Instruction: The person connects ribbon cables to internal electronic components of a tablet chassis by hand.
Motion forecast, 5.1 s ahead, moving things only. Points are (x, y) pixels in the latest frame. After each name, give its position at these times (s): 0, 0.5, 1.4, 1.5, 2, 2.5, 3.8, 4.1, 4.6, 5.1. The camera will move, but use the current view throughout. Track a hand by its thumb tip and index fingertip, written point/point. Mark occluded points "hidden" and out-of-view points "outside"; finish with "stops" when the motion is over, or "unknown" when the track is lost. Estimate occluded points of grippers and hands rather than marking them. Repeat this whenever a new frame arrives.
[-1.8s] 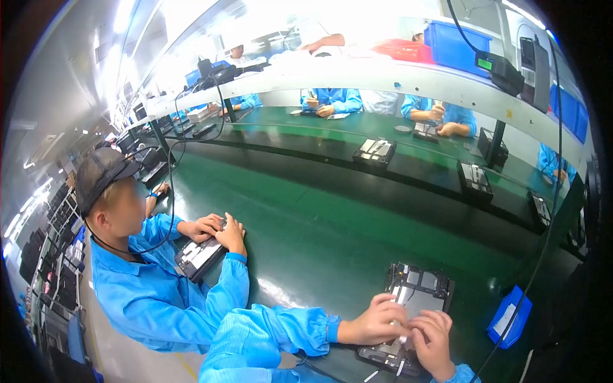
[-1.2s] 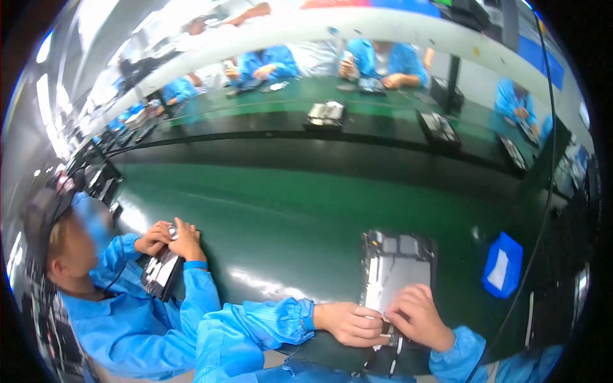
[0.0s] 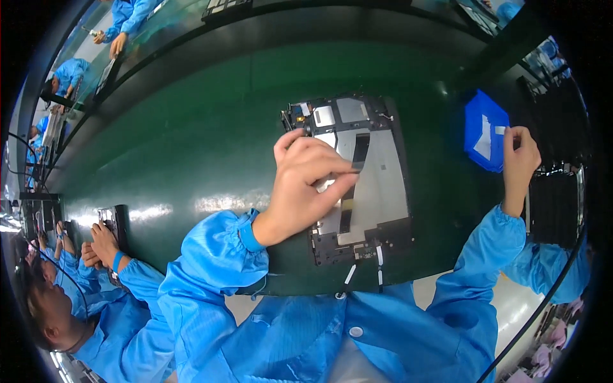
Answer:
wide black and gold ribbon cable: (352, 182) (346, 182) (343, 179) (342, 176) (342, 146) stops
narrow black ribbon cable: (380, 266) (380, 266) (380, 266) (380, 266) (388, 286) (385, 260) (370, 182) (370, 182) (370, 181) (365, 178)
left hand: (351, 182)/(349, 176) (341, 177)/(339, 171) (335, 170)/(334, 136) (333, 168)/(332, 134) (361, 234)/(376, 228) (361, 240)/(378, 235) (364, 188)/(358, 186) (365, 187)/(361, 187) (362, 192)/(356, 188) (360, 194)/(353, 190)
right hand: (509, 128)/(512, 132) (382, 241)/(372, 225) (372, 210)/(352, 186) (378, 205)/(355, 184) (380, 246)/(370, 239) (386, 227)/(380, 220) (381, 241)/(379, 232) stops

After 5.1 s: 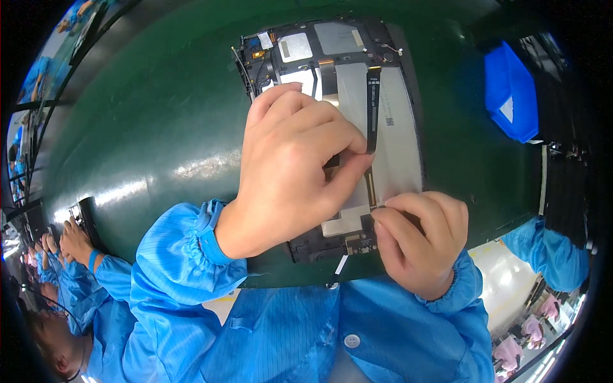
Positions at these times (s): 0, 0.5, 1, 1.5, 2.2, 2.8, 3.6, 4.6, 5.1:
tablet chassis: (335, 132) (335, 132) (335, 132) (335, 132) (335, 131) outside (120, 34) stops
tablet chassis: hidden hidden hidden hidden hidden (337, 121) (344, 141) stops
narrow black ribbon cable: (371, 146) (379, 140) (372, 143) (351, 141) hidden hidden hidden hidden hidden
wide black and gold ribbon cable: hidden hidden hidden hidden hidden (329, 151) (329, 151) (349, 288) (338, 152)
left hand: (357, 159)/(347, 154) (357, 159)/(344, 153) (355, 157)/(344, 152) (352, 154)/(364, 95) (292, 178)/(266, 119) (283, 144)/(254, 97) (328, 157)/(312, 111) (326, 251)/(343, 245) (332, 147)/(326, 144)
right hand: (383, 224)/(382, 211) (382, 223)/(381, 210) (382, 221)/(384, 214) (376, 227)/(375, 198) (404, 170)/(420, 115) outside (403, 147)/(414, 91) (413, 127)/(415, 131) (478, 116)/(482, 98)

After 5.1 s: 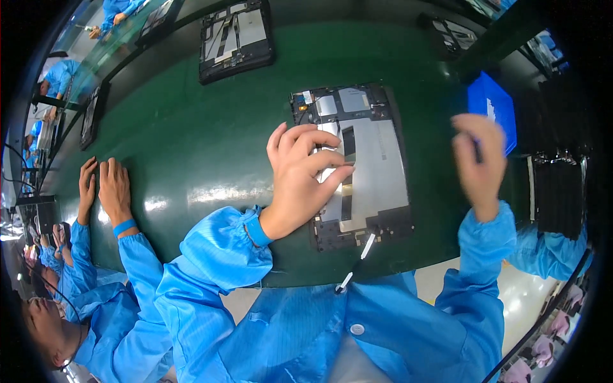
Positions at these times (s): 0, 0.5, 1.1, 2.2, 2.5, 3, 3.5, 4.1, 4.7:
wide black and gold ribbon cable: (349, 172) (351, 176) (348, 170) (347, 136) stops
narrow black ribbon cable: (358, 262) (358, 262) (358, 262) (384, 261) (381, 285) (369, 169) (373, 169) (372, 176) (370, 178)
left hand: (344, 170)/(339, 167) (348, 176)/(344, 168) (340, 166)/(339, 139) (355, 236)/(371, 233) (358, 255)/(368, 256) (365, 177)/(366, 172) (368, 173)/(366, 168) (365, 175)/(360, 172) (362, 178)/(357, 173)
right hand: (459, 139)/(459, 123) (372, 261)/(353, 226) (373, 210)/(358, 177) (380, 226)/(378, 218) (419, 170)/(421, 167) (425, 193)/(426, 189) (385, 227)/(383, 217) stops

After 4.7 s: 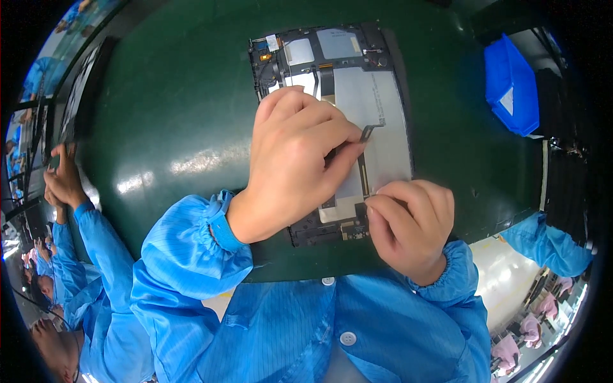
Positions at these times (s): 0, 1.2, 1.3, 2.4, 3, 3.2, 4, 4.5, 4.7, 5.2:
tablet chassis: (335, 130) (324, 123) (320, 124) (86, 40) stops
tablet chassis: hidden hidden hidden outside outside outside (340, 133) stops
narrow black ribbon cable: (362, 146) (362, 124) (362, 124) hidden hidden hidden hidden hidden hidden hidden
wide black and gold ribbon cable: hidden hidden hidden hidden outside outside outside (343, 211) (342, 246) (342, 199)
left hand: (352, 146)/(345, 140) (311, 180)/(265, 122) (313, 179)/(268, 121) (327, 149)/(329, 110) (328, 139)/(339, 119) (323, 127)/(302, 80) (321, 235)/(272, 166) (316, 197)/(328, 197) (316, 215)/(331, 213) (328, 195)/(335, 190)
right hand: (375, 209)/(376, 199) (389, 154)/(410, 100) (393, 154)/(412, 102) outside outside outside (405, 177)/(417, 126) (368, 183)/(366, 158) (346, 196)/(344, 177) (497, 79)/(499, 80)

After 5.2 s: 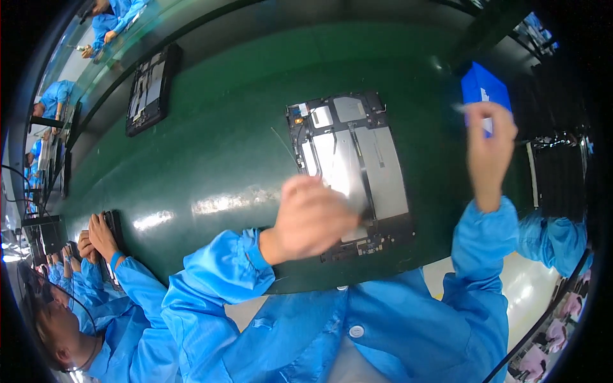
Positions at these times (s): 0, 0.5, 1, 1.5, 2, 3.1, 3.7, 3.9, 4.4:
wide black and gold ribbon cable: (352, 222) (347, 177) (348, 181) (344, 144) stops
narrow black ribbon cable: (364, 177) (364, 177) (364, 177) (377, 180) (383, 251) (376, 191) stops
left hand: (343, 223)/(348, 219) (341, 179)/(339, 173) (337, 177)/(333, 147) (348, 189)/(351, 179) (365, 225)/(379, 224) (365, 187)/(367, 185) (364, 189)/(364, 186) (364, 190)/(366, 186) (365, 189)/(357, 187)
right hand: (469, 112)/(471, 112) (416, 181)/(410, 168) (369, 224)/(351, 195) (375, 208)/(379, 194) (381, 213)/(380, 209) (492, 130)/(496, 122) (382, 237)/(380, 229) stops

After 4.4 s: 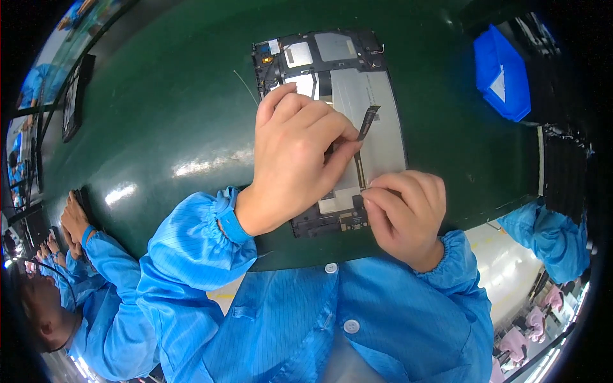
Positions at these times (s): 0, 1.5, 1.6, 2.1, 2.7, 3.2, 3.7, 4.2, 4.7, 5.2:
tablet chassis: (331, 130) (331, 130) (331, 130) (331, 130) (331, 130) (331, 130) (331, 130) (322, 123) outside outside
narrow black ribbon cable: (359, 144) (357, 132) (359, 134) (358, 136) (359, 137) (357, 138) outside stops
left hand: (350, 143)/(341, 140) (353, 143)/(346, 135) (351, 140)/(343, 133) (348, 141)/(339, 135) (349, 141)/(343, 135) (345, 144)/(348, 139) (341, 207)/(366, 179) (294, 176)/(258, 120) (287, 143)/(243, 92) (301, 136)/(292, 122)
right hand: (371, 200)/(370, 192) (372, 207)/(371, 190) (371, 207)/(371, 190) (369, 209)/(370, 191) (369, 209)/(369, 193) (376, 204)/(368, 184) (395, 156)/(394, 112) (386, 159)/(401, 111) outside (285, 63)/(265, 54)

